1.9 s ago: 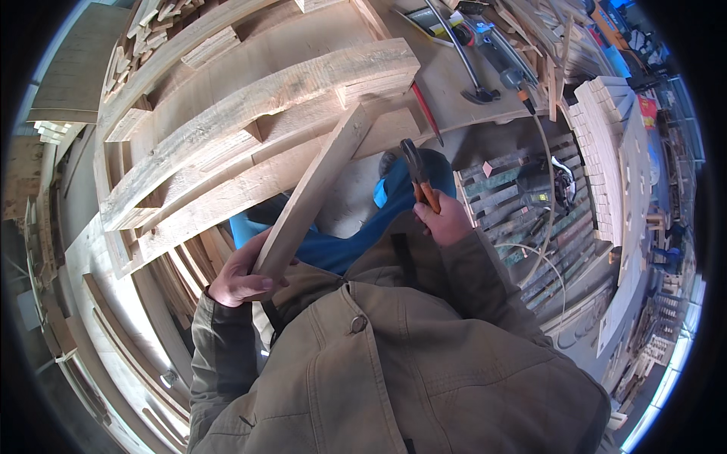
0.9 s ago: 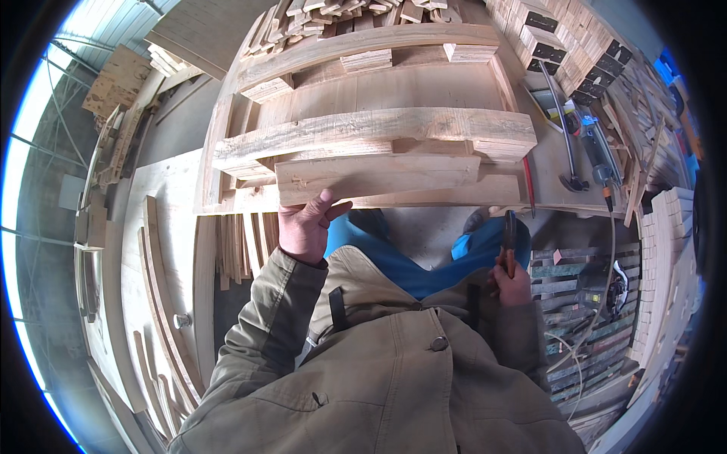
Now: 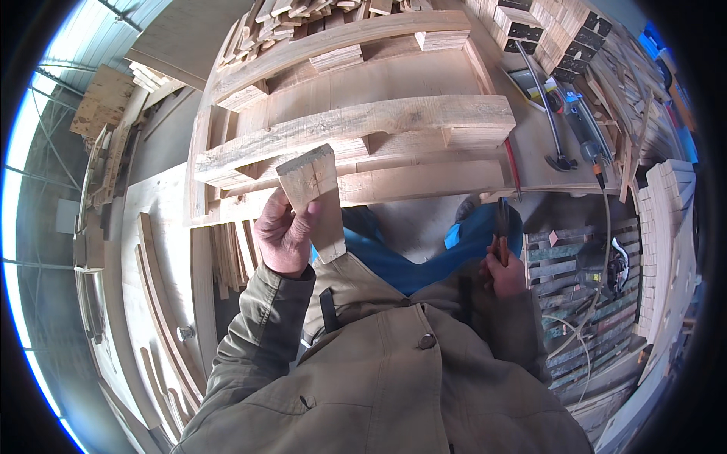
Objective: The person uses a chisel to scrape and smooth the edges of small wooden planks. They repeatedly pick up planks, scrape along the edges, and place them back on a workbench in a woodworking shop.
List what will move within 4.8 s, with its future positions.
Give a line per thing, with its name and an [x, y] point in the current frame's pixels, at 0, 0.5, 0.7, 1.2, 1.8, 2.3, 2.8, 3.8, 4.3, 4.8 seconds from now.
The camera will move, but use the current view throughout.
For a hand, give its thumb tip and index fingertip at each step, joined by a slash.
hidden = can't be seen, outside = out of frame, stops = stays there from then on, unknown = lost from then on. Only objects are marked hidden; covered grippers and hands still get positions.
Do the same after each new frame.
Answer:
short wooden plank: [319, 202] [337, 188] [357, 170] [400, 218] [406, 223] [413, 225] [405, 228] [405, 230] [407, 230] [412, 232]
orange-handled pliers: [502, 235] [499, 235] [497, 235] [468, 241] [457, 245] [458, 246] [454, 246] [452, 250] stops
left hand: [313, 209]/[302, 181] [346, 217]/[354, 199] [357, 215]/[360, 200] [379, 250]/[380, 219] [383, 251]/[385, 220] [386, 255]/[387, 223] [385, 265]/[392, 238] stops
right hand: [489, 255]/[487, 251] [487, 254]/[485, 251] [484, 256]/[483, 252] [467, 264]/[471, 253] [459, 270]/[466, 257] [459, 269]/[466, 259] [458, 268]/[465, 262] [456, 272]/[462, 262] [455, 271]/[462, 265] [453, 274]/[461, 271]

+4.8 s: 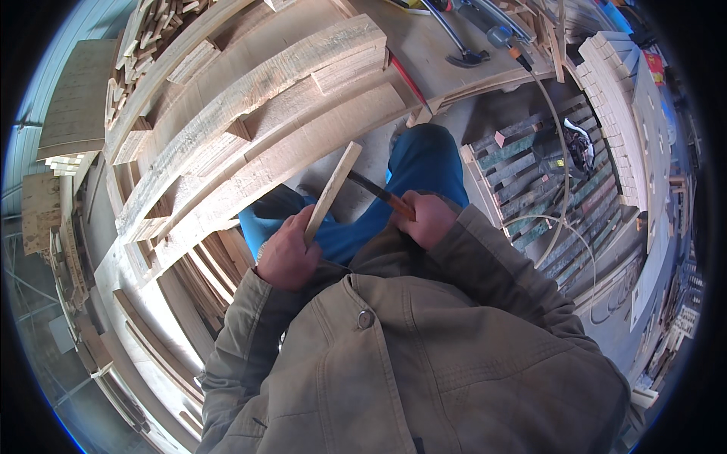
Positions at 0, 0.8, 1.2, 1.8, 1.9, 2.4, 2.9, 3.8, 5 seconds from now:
short wooden plank: [328, 196] [332, 177] [323, 154] [309, 169] [313, 176] [318, 187] [318, 189] [322, 188] [320, 180]
orange-handled pliers: [386, 196] [386, 184] [360, 168] [372, 171] [380, 175] [382, 185] [380, 186] [379, 187] [372, 183]
left hand: [314, 244]/[314, 209] [310, 226]/[313, 189] [320, 205]/[314, 170] [298, 218]/[297, 182] [297, 224]/[297, 187] [305, 233]/[309, 198] [307, 236]/[314, 205] [309, 238]/[313, 205] [314, 230]/[316, 199]
right hand: [392, 220]/[402, 213] [389, 209]/[397, 206] [352, 199]/[358, 196] [385, 199]/[392, 188] [396, 199]/[402, 187] [397, 209]/[401, 198] [395, 209]/[395, 191] [395, 208]/[398, 193] [378, 206]/[382, 197]

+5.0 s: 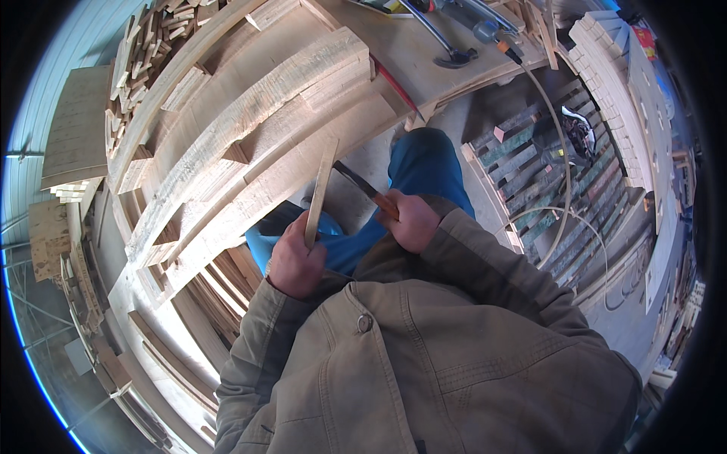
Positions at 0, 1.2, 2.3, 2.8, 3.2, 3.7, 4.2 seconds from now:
short wooden plank: [319, 196] [320, 214] [323, 205] [328, 205] [330, 204] [325, 200] [325, 206]
orange-handled pliers: [371, 194] [382, 199] [385, 199] [386, 198] [387, 198] [380, 197] [380, 195]
left hand: [317, 245]/[317, 215] [314, 267]/[330, 252] [316, 248]/[317, 221] [317, 247]/[319, 220] [320, 246]/[320, 218] [321, 246]/[324, 223] [324, 254]/[336, 242]
right hand: [378, 216]/[383, 207] [388, 222]/[391, 213] [397, 221]/[404, 213] [399, 222]/[400, 209] [398, 221]/[403, 210] [384, 219]/[388, 210] [384, 217]/[385, 211]

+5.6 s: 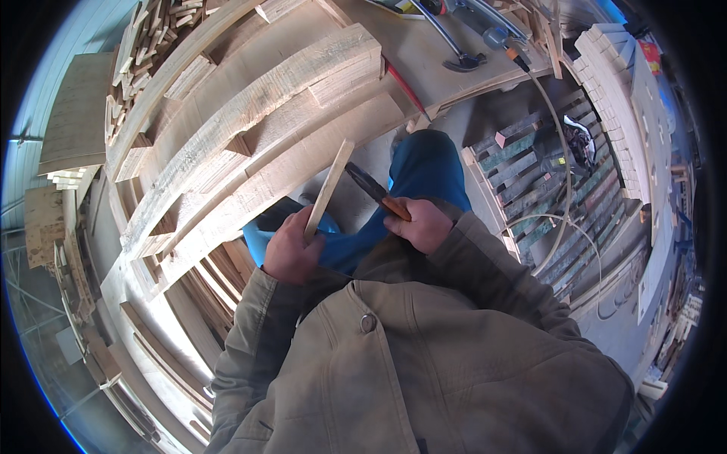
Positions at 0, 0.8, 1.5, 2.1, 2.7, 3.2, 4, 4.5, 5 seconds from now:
short wooden plank: [325, 195] [335, 174] [335, 174] [332, 171] [334, 174] [295, 195] [300, 202] [300, 200] [309, 203]
orange-handled pliers: [381, 195] [369, 171] [364, 176] [362, 168] [363, 171] [398, 176] [381, 180] [379, 181] [377, 167]
left hand: [320, 238]/[316, 209] [332, 218]/[313, 185] [335, 221]/[309, 184] [329, 227]/[314, 181] [327, 232]/[323, 188] [302, 248]/[308, 228] [308, 253]/[314, 233] [308, 252]/[314, 228] [308, 225]/[312, 214]
right hand: [385, 222]/[383, 210] [357, 195]/[348, 196] [350, 201]/[343, 205] [341, 195]/[343, 196] [356, 215]/[352, 199] [396, 212]/[393, 201] [395, 208]/[386, 185] [390, 210]/[383, 189] [385, 196]/[383, 171]

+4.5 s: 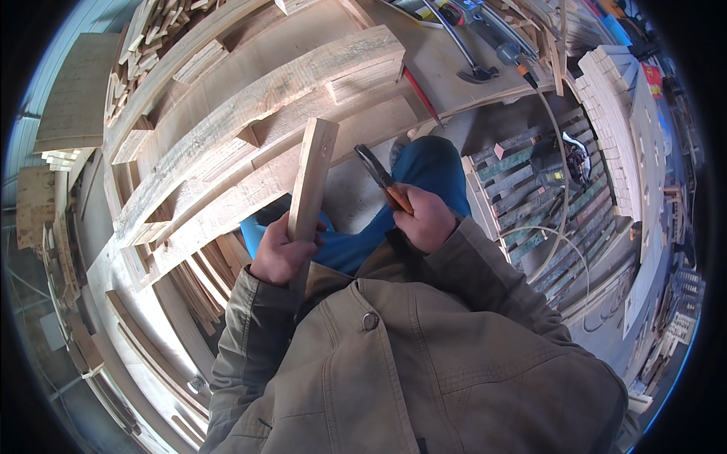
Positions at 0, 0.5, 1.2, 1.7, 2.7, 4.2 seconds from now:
short wooden plank: [307, 196] [315, 200] [315, 203] [316, 202] [321, 196] [189, 217]
orange-handled pliers: [386, 183] [386, 168] [386, 164] [377, 172] [391, 187] [410, 183]
left hand: [312, 249]/[319, 226] [312, 222]/[316, 211] [314, 223]/[316, 216] [313, 223]/[314, 214] [305, 256]/[306, 221] [186, 220]/[211, 192]
right hand: [396, 212]/[390, 191] [392, 198]/[391, 173] [401, 196]/[393, 156] [396, 200]/[385, 165] [405, 219]/[397, 181] [416, 216]/[411, 182]

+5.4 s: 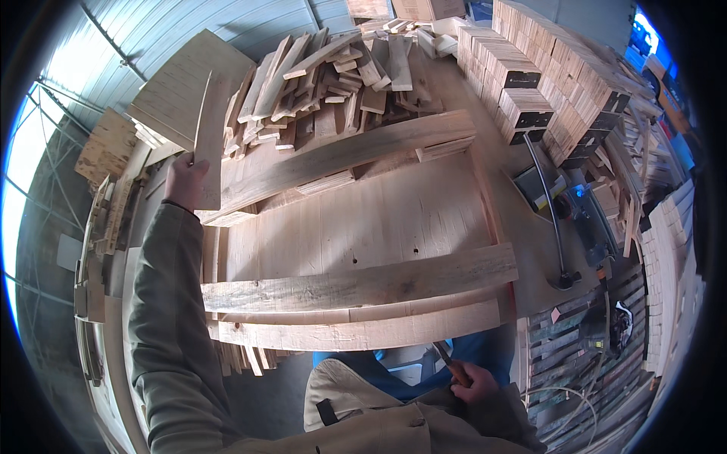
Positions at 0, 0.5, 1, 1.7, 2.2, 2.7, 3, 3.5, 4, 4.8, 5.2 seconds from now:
short wooden plank: [210, 138] [242, 96] [240, 97] [239, 100] [244, 99] [235, 130] hidden hidden hidden hidden hidden
orange-handled pliers: [452, 365] [463, 365] [462, 358] [465, 360] [465, 356] [462, 346] [467, 347] [476, 349] [484, 350] [476, 352] [472, 348]
short wooden plank: [210, 252] [210, 252] [210, 252] [210, 252] [210, 252] [210, 252] [210, 252] [210, 252] [210, 252] [199, 259] [187, 283]
left hand: [203, 163]/[206, 158] [232, 85]/[229, 68] [240, 132]/[234, 117] [247, 138]/[236, 140] [245, 139]/[239, 138] [306, 227]/[298, 172] outside outside [304, 389]/[306, 387] [215, 302]/[191, 287] [179, 311]/[189, 306]
right hand: [453, 389]/[454, 365] [454, 375]/[454, 360] [459, 372]/[456, 359] [459, 366]/[456, 360] [459, 365]/[456, 354] [459, 365]/[457, 356] [461, 364]/[461, 355] [466, 365]/[464, 351] [478, 374]/[478, 355] [470, 375]/[471, 357] [468, 371]/[468, 354]

